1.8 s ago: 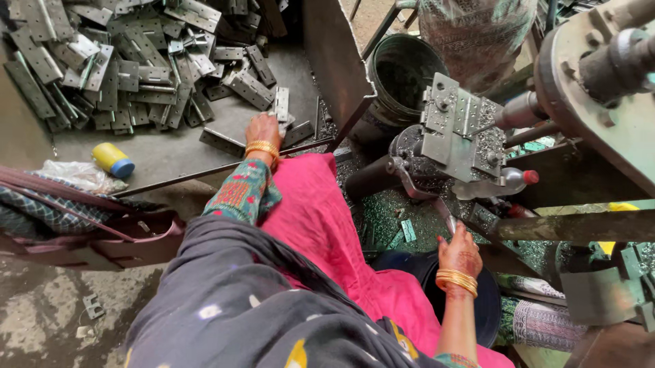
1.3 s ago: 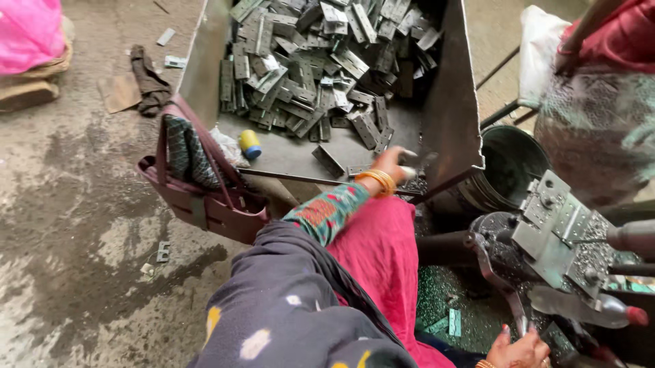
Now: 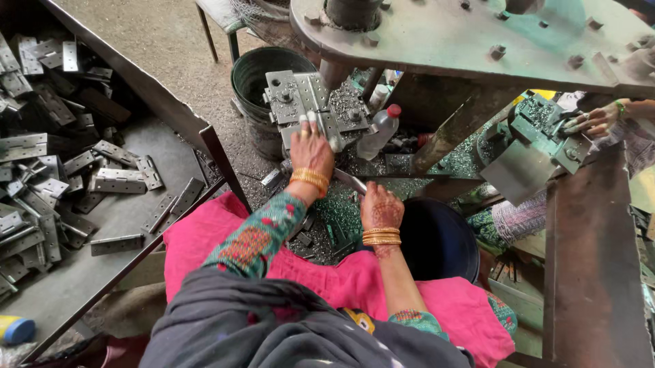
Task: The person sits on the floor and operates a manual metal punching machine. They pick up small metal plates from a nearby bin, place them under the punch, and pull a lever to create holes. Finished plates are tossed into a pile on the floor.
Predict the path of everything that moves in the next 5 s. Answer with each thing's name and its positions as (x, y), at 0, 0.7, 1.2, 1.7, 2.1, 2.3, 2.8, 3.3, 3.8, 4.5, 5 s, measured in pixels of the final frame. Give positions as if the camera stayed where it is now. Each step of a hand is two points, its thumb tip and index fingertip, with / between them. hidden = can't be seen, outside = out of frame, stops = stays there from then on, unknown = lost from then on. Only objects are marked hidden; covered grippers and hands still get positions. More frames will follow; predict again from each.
metal lever handle of the press: (348, 181) (350, 197) (348, 202) (348, 194) (348, 194) (347, 192) (348, 187) (353, 190) (348, 190) (349, 193) (348, 200)
steel hinge with holes: (312, 92) (312, 80) (313, 83) (310, 74) hidden hidden hidden hidden hidden hidden hidden
steel hinge with holes: (325, 131) (322, 116) (324, 120) (320, 108) (316, 99) (314, 104) (315, 89) (336, 140) (326, 132) (327, 140) (324, 125)
left hand: (322, 147)/(317, 139) (328, 139)/(320, 129) (327, 142)/(323, 130) (323, 132)/(320, 131) (321, 130)/(318, 121) (318, 133)/(314, 125) (317, 119)/(316, 112) (329, 163)/(325, 144) (326, 139)/(322, 133) (330, 150)/(323, 141) (328, 140)/(321, 130)
right hand: (363, 194)/(372, 187) (361, 215)/(369, 211) (362, 218)/(366, 217) (366, 214)/(369, 215) (366, 216)/(369, 212) (368, 217)/(369, 211) (367, 213)/(369, 208) (371, 204)/(372, 201) (366, 202)/(370, 203) (363, 203)/(369, 203) (364, 210)/(359, 222)

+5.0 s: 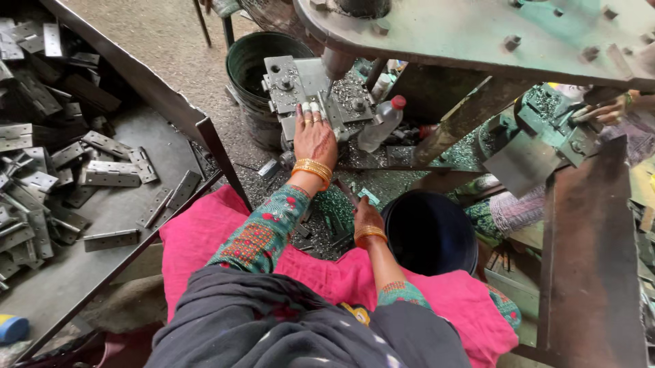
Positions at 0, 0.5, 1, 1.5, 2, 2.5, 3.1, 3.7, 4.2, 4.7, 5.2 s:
metal lever handle of the press: (345, 188) (341, 187) (342, 180) (340, 184) (367, 172) (358, 163) (357, 165) (354, 163) (359, 176) (342, 176) (345, 179)
steel hinge with holes: (320, 110) (315, 100) (310, 83) (305, 78) (309, 83) stops
steel hinge with holes: (184, 190) (184, 190) (184, 190) (184, 190) (184, 190) (168, 190) (172, 186) (171, 186) (253, 161) (328, 124) (326, 125)
left hand: (324, 127)/(318, 116) (320, 119)/(315, 109) (317, 114)/(313, 106) (313, 102)/(310, 88) (199, 199)/(178, 193) (205, 187)/(191, 174) (191, 174)/(188, 173) (184, 175)/(185, 175) (259, 159)/(258, 155) (322, 124)/(313, 111) (328, 134)/(321, 117)
right hand: (361, 198)/(356, 210) (357, 208)/(360, 197) (359, 204)/(365, 195) (357, 205)/(360, 202) (381, 184)/(385, 185) (369, 175)/(377, 167) (367, 176)/(377, 157) (368, 190)/(375, 163) (364, 197)/(372, 182) (352, 198)/(363, 184) (353, 199)/(362, 184)

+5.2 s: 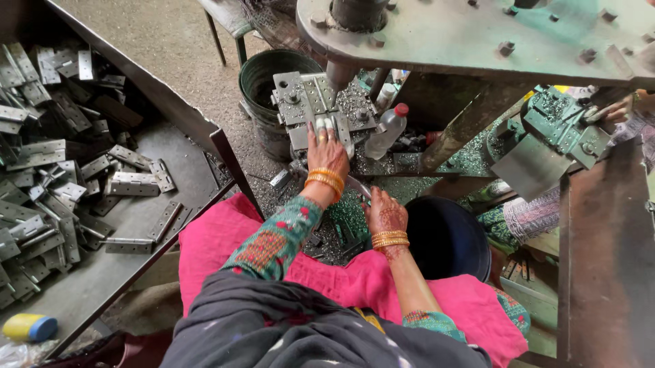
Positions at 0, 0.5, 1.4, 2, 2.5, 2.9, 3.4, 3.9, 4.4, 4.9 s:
steel hinge with holes: (319, 94) (314, 74) (312, 72) hidden hidden hidden hidden hidden hidden hidden
steel hinge with holes: (336, 133) (324, 108) (320, 97) (318, 81) (320, 89) (347, 150) (333, 127) (332, 125) (326, 116) (321, 104)
left hand: (339, 141)/(332, 125) (336, 130)/(327, 122) (325, 116)/(320, 106) (321, 121)/(323, 107) (318, 113)/(318, 108) (336, 159)/(335, 140) (328, 142)/(325, 134) (337, 143)/(324, 123) (329, 131)/(325, 123) (324, 124)/(319, 114)
right hand: (365, 206)/(373, 191) (374, 219)/(377, 203) (376, 212)/(381, 207) (375, 208)/(379, 201) (374, 211)/(379, 206) (376, 196)/(378, 195) (376, 196)/(378, 195) (378, 198)/(381, 197) (380, 205)/(382, 200) (378, 209)/(380, 205)

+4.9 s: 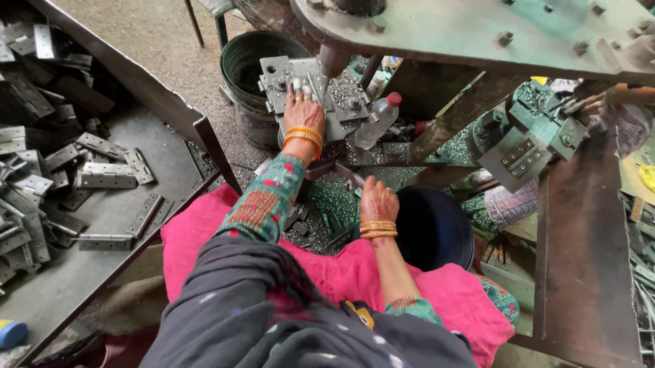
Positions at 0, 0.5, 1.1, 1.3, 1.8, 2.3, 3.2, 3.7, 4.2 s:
metal lever handle of the press: (348, 173) (348, 168) (352, 165) (360, 164) (349, 156) (348, 151) (349, 175) (345, 184) (345, 190)
steel hinge with holes: (311, 86) (311, 71) stops
steel hinge with holes: (145, 216) (145, 216) (145, 216) (158, 206) (151, 201) (150, 195) (324, 118) (316, 106) (318, 109)
left hand: (314, 107)/(309, 97) (314, 94)/(310, 85) (207, 159)/(201, 161) (175, 198)/(163, 196) (162, 186)/(157, 187) (163, 179)/(159, 177) (325, 136)/(319, 124) (320, 117)/(312, 103) (320, 124)/(311, 112)
right hand: (369, 194)/(371, 190) (369, 191)/(371, 188) (370, 182)/(379, 178) (372, 179)/(381, 174) (360, 174)/(368, 152) (364, 171)/(367, 147) (363, 189)/(370, 184) (364, 199)/(367, 191) (361, 205)/(365, 195)

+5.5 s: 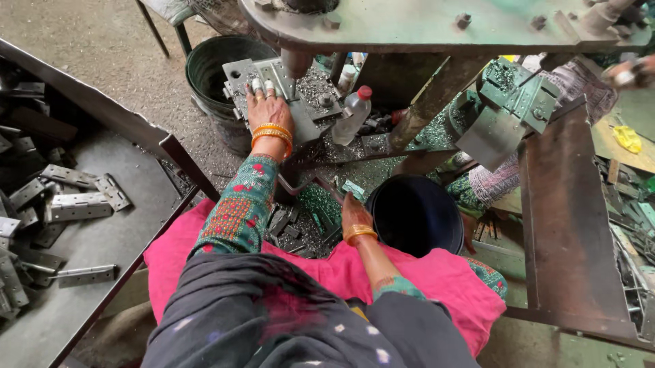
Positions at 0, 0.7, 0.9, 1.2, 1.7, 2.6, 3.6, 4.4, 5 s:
metal lever handle of the press: (327, 186) (330, 182) (331, 181) (331, 184) (330, 186) (327, 189) (324, 190) (340, 172) (341, 175)
steel hinge with holes: (276, 82) (309, 113) (301, 117) (300, 129) (297, 127) (285, 107) (269, 96) (260, 94) (260, 94)
steel hinge with holes: (113, 191) (113, 191) (113, 191) (113, 191) (113, 191) (113, 191) (113, 191) (143, 194) (156, 204)
steel hinge with holes: (70, 177) (70, 177) (70, 177) (70, 177) (70, 177) (70, 177) (70, 177) (70, 177) (101, 170)
left hand: (282, 110)/(280, 102) (314, 127)/(309, 124) (304, 126)/(298, 122) (295, 148)/(288, 136) (308, 139)/(292, 124) (292, 131)/(288, 126) (279, 121)/(274, 106) (174, 194)/(150, 192) (121, 163)/(116, 162)
right hand: (349, 200)/(353, 201) (351, 190)/(354, 189) (351, 189)/(354, 187) (352, 190)/(355, 190) (354, 193)/(357, 189) (350, 202)/(353, 202) (349, 202)/(351, 207) (364, 188)/(373, 178) (364, 192)/(371, 181)

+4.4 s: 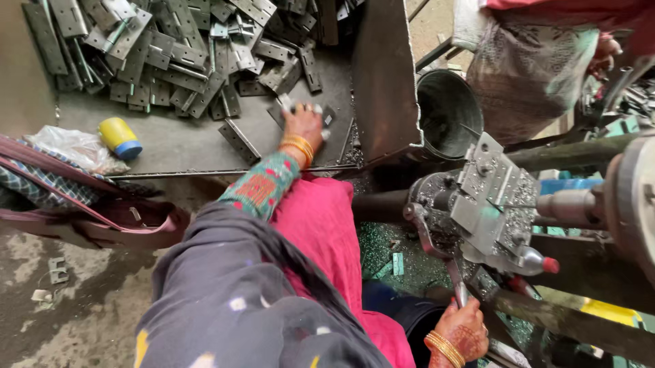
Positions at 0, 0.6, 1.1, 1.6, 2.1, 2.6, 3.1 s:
metal lever handle of the press: (455, 276) (450, 276) (450, 268) (471, 274) stops
steel hinge with holes: (321, 123) (325, 142) stops
steel hinge with holes: (280, 75) (280, 75) (299, 145) (287, 135) stops
steel hinge with holes: (310, 68) (306, 66) (297, 126) (418, 278) (419, 288) (422, 277) (508, 267)
left hand: (324, 136)/(313, 116) (316, 73)/(313, 67) (302, 123)/(300, 119) (425, 256)/(429, 230) (439, 258)/(425, 232) (423, 263)/(431, 235) (460, 237)/(467, 229)
right hand: (452, 304)/(468, 307) (445, 304)/(461, 305) (444, 293)/(466, 292) (423, 273)/(453, 258) (426, 266)/(431, 251) (426, 265)/(424, 249) (484, 313)/(500, 307)

